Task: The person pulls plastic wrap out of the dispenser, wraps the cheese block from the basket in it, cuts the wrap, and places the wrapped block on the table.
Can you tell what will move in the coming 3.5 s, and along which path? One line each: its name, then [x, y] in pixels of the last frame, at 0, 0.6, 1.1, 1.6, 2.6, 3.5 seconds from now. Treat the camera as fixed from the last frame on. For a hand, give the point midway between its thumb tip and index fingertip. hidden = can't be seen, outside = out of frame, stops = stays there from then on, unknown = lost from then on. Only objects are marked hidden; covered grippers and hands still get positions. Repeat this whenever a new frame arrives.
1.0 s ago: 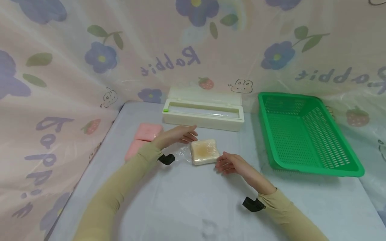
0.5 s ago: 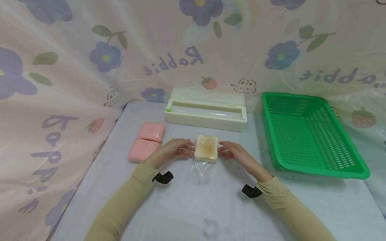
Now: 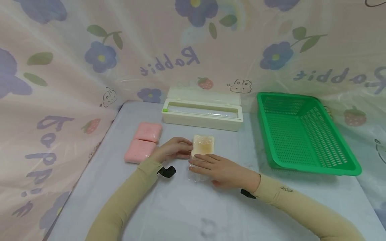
pale cheese block in plastic wrap: [203, 147] [203, 147] [202, 148] [202, 148] [204, 139] [179, 144]
left hand: [194, 148] [194, 148] [194, 149] [194, 149] [192, 143] [167, 139]
right hand: [204, 174] [200, 173] [201, 154] [204, 152] [208, 139] [190, 143]

